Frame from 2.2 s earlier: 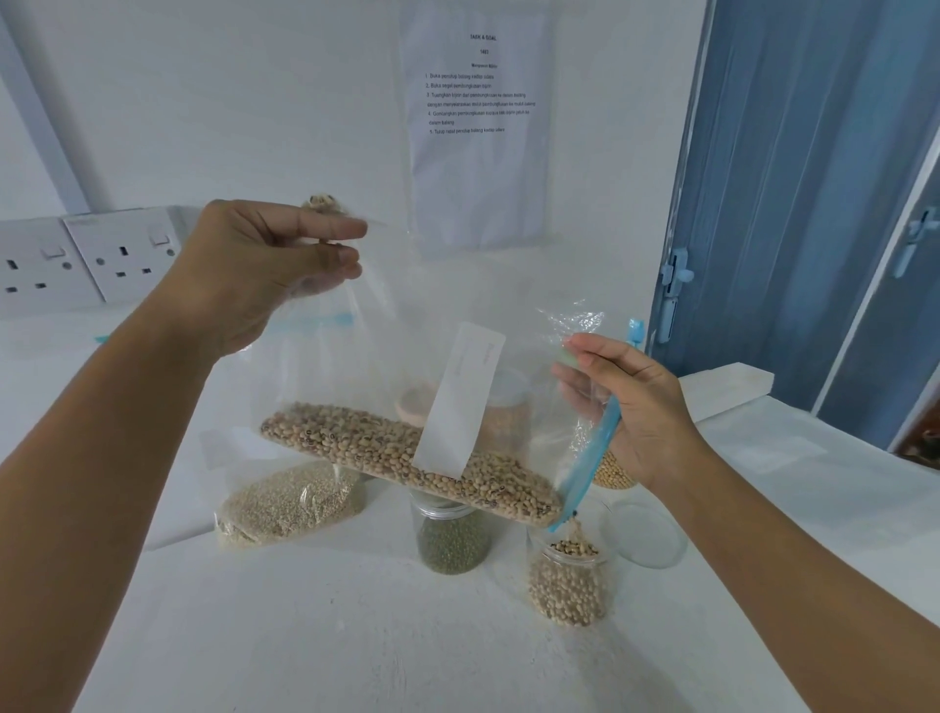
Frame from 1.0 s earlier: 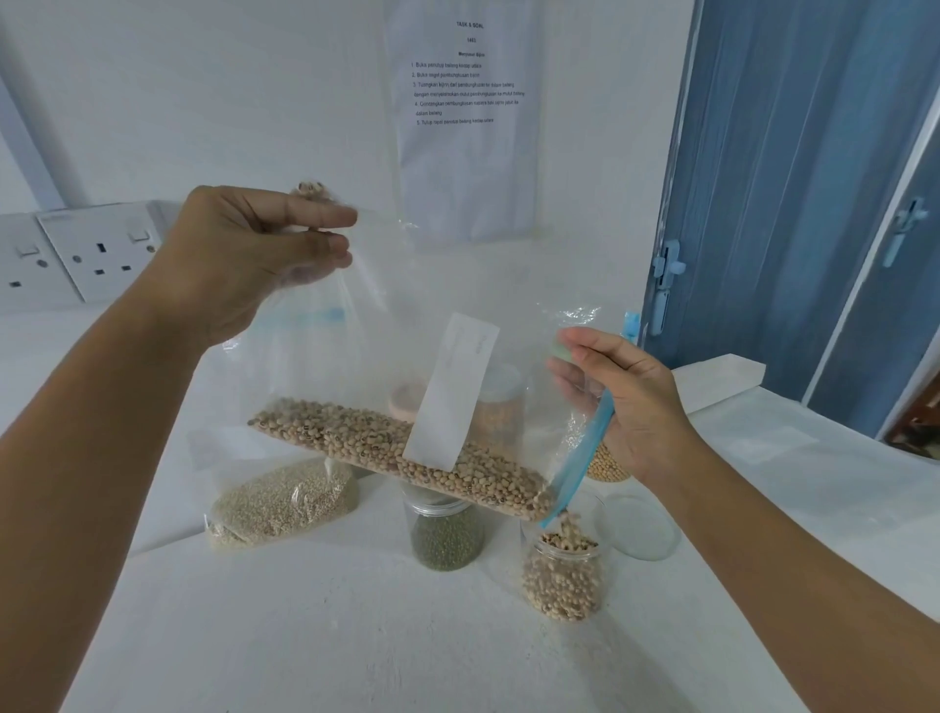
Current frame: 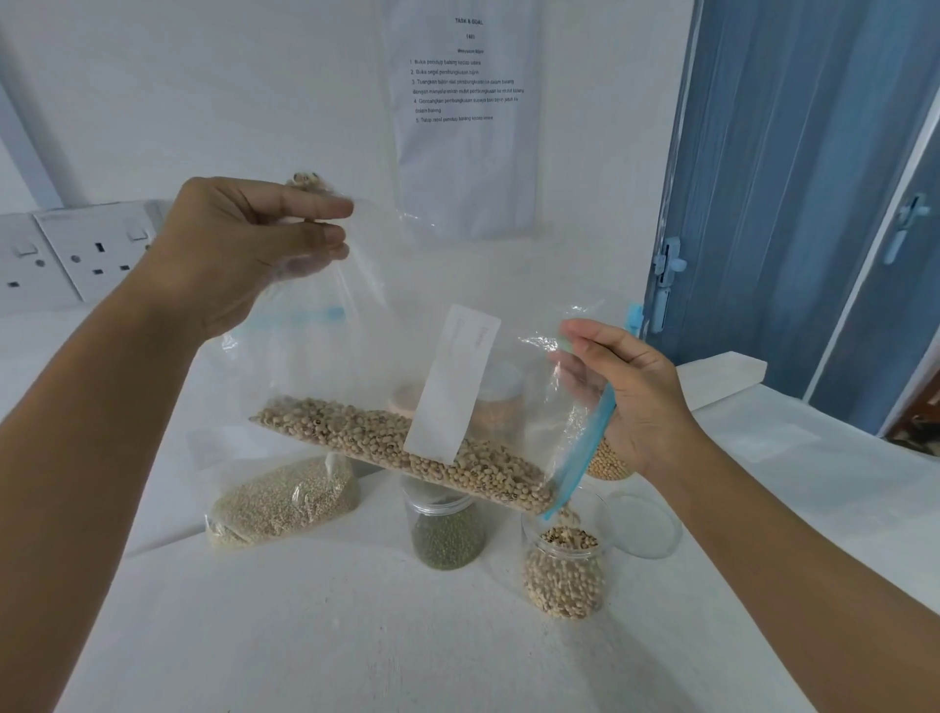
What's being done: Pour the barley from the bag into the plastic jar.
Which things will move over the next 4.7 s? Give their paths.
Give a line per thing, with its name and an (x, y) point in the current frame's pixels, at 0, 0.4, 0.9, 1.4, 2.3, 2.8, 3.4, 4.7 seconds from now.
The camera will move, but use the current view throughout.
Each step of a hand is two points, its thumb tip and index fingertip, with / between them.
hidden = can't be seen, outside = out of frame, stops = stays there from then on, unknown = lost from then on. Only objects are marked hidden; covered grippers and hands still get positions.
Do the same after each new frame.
left hand: (337, 238)/(333, 202) (341, 242)/(344, 213) (336, 239)/(338, 209) (341, 239)/(343, 209) (356, 240)/(359, 212) (356, 242)/(360, 210) (348, 247)/(352, 208) (365, 223)/(363, 186)

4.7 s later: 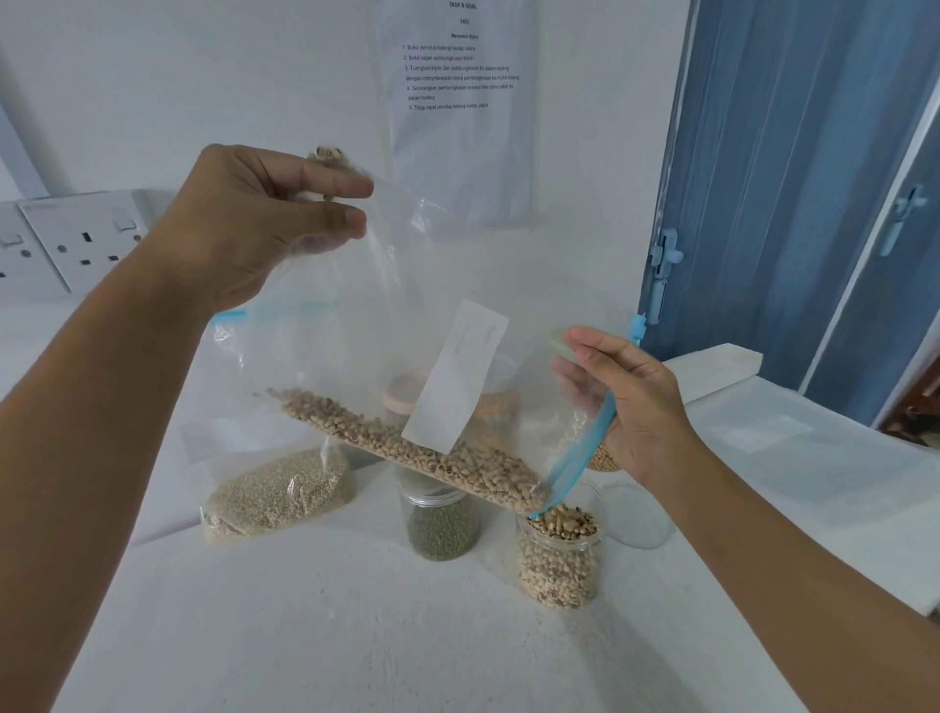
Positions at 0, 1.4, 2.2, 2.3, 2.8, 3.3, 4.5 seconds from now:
clear zip bag with blue slider and white label: (436, 353) (437, 352) (455, 369) (455, 372) (453, 373) (452, 374) (455, 382)
left hand: (356, 211)/(353, 173) (354, 217)/(357, 180) (350, 214)/(355, 218) (342, 210)/(353, 219) (344, 217)/(342, 227) (345, 224)/(333, 235) (345, 262)/(342, 236)

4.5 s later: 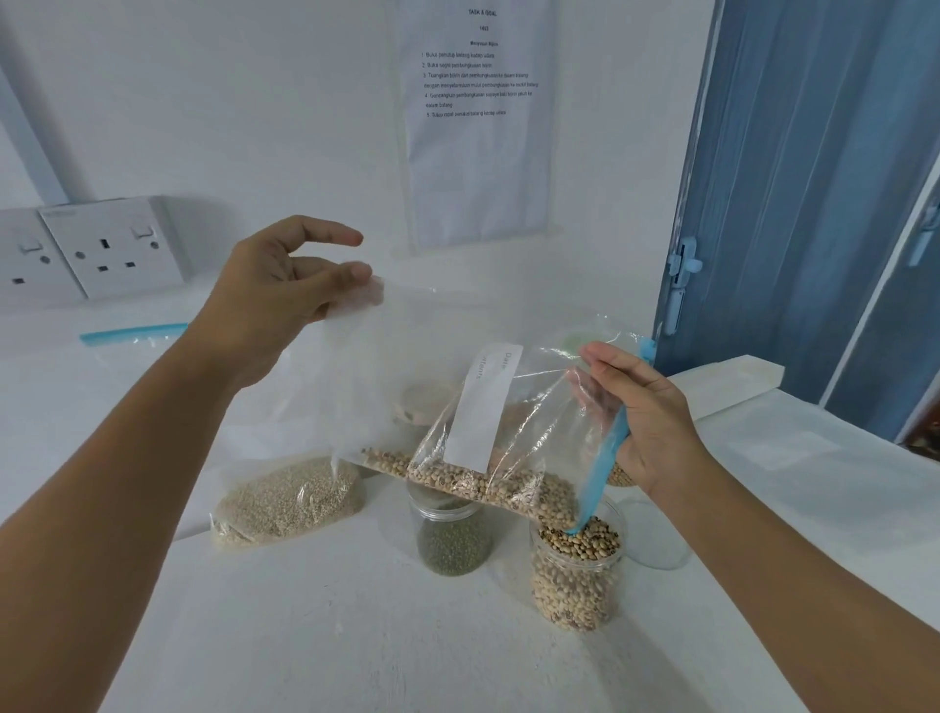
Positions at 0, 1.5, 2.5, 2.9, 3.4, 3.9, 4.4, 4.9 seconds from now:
clear zip bag with blue slider and white label: (470, 395) (478, 394) (486, 386) (491, 375) (488, 362) (493, 362) stops
left hand: (361, 272)/(358, 246) (376, 403)/(393, 381) (374, 361)/(384, 334) (381, 332)/(387, 300) (384, 302)/(390, 268) (390, 295)/(395, 261) (399, 295)/(405, 261) (401, 294)/(407, 262)
right hand: (588, 367)/(589, 348) (588, 367)/(584, 348) (587, 407)/(578, 391) (593, 405)/(586, 385) (593, 400)/(588, 378) (598, 403)/(594, 380) stops

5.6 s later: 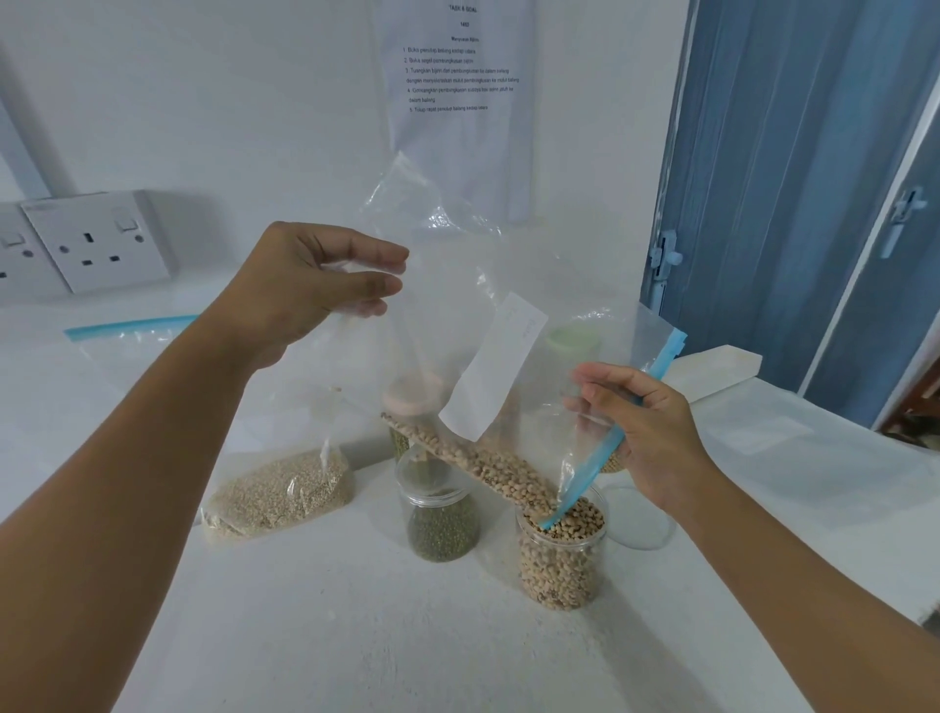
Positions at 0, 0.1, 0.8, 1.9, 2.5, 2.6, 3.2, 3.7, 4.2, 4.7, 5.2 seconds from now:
clear zip bag with blue slider and white label: (485, 353) (484, 354) (481, 359) (475, 372) (483, 361) (485, 362) (503, 350) (522, 350) (526, 360) (538, 382) (540, 386)
left hand: (393, 284)/(398, 255) (393, 285)/(398, 256) (399, 287)/(406, 260) (426, 409)/(420, 389) (430, 434)/(440, 412) (433, 439)/(447, 419) (452, 432)/(471, 414) (469, 441)/(487, 419) (471, 430)/(491, 410) (513, 468)/(530, 453) (521, 466)/(531, 449)
right hand: (588, 392)/(584, 371) (587, 391)/(583, 372) (570, 405)/(566, 384) (566, 421)/(559, 395) (576, 421)/(571, 399) (579, 422)/(572, 402) (592, 430)/(584, 409) (593, 442)/(593, 413) (596, 441)/(595, 414) (592, 450)/(594, 422) (586, 458)/(593, 418)

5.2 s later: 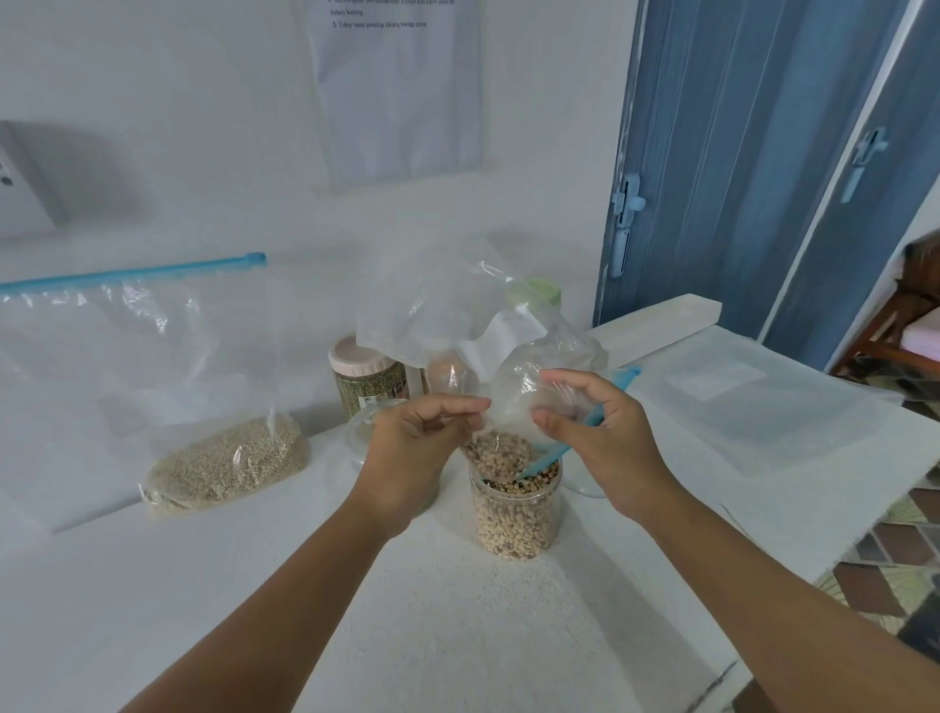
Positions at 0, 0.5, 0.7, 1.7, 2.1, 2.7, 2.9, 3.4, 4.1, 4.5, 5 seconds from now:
clear zip bag with blue slider and white label: (488, 338) (489, 345) (494, 353) (499, 355) (502, 353) (505, 354) stops
left hand: (470, 423)/(480, 404) (472, 418)/(475, 395) (483, 431)/(485, 395) (473, 424)/(484, 385) (478, 419)/(488, 379) (489, 424)/(500, 383) (482, 421)/(502, 403) (480, 430)/(496, 414) (486, 429)/(501, 411) (495, 438)/(513, 417) (492, 433)/(502, 415)
right hand: (537, 411)/(544, 369) (536, 419)/(547, 369) (538, 417)/(550, 370) (538, 409)/(551, 365) (537, 417)/(554, 364) (543, 416)/(559, 368) (539, 418)/(556, 367) (540, 415)/(559, 369) (543, 414)/(563, 362) stops

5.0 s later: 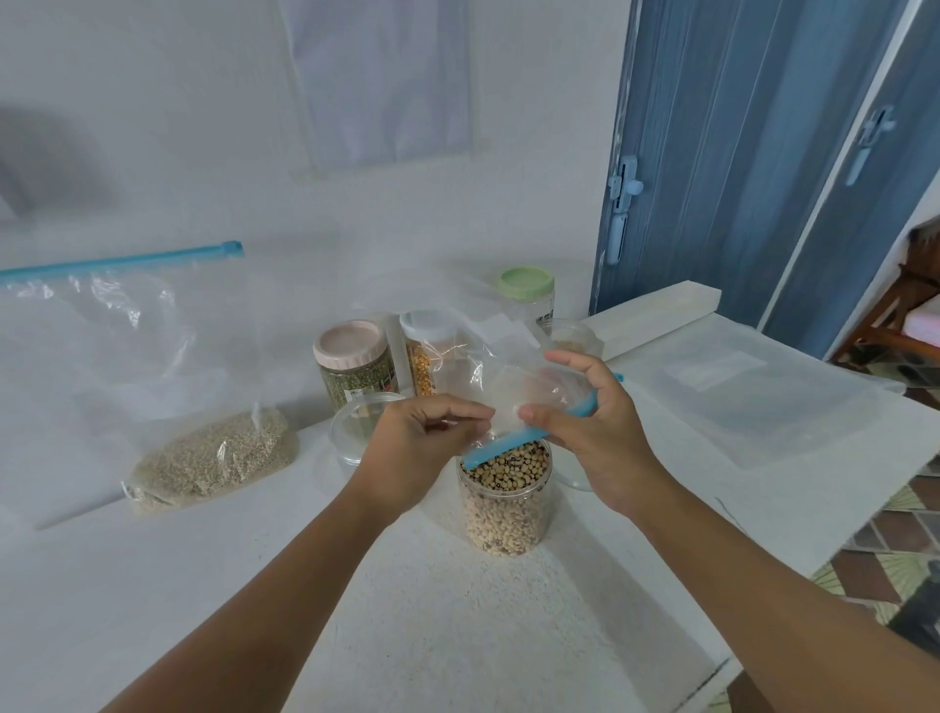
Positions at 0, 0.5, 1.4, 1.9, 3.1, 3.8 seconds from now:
clear zip bag with blue slider and white label: (496, 347) (481, 358) (465, 281) (440, 297) (392, 347) (630, 381)
left hand: (479, 428)/(489, 410) (475, 412)/(486, 386) (396, 269)/(416, 276) (442, 168)/(421, 200) (277, 238)/(295, 203) (542, 270)/(540, 242)
right hand: (522, 408)/(549, 351) (562, 374)/(549, 348) (557, 226)/(551, 212) (565, 193)/(542, 207) (496, 274)/(487, 245) (679, 277)/(663, 264)

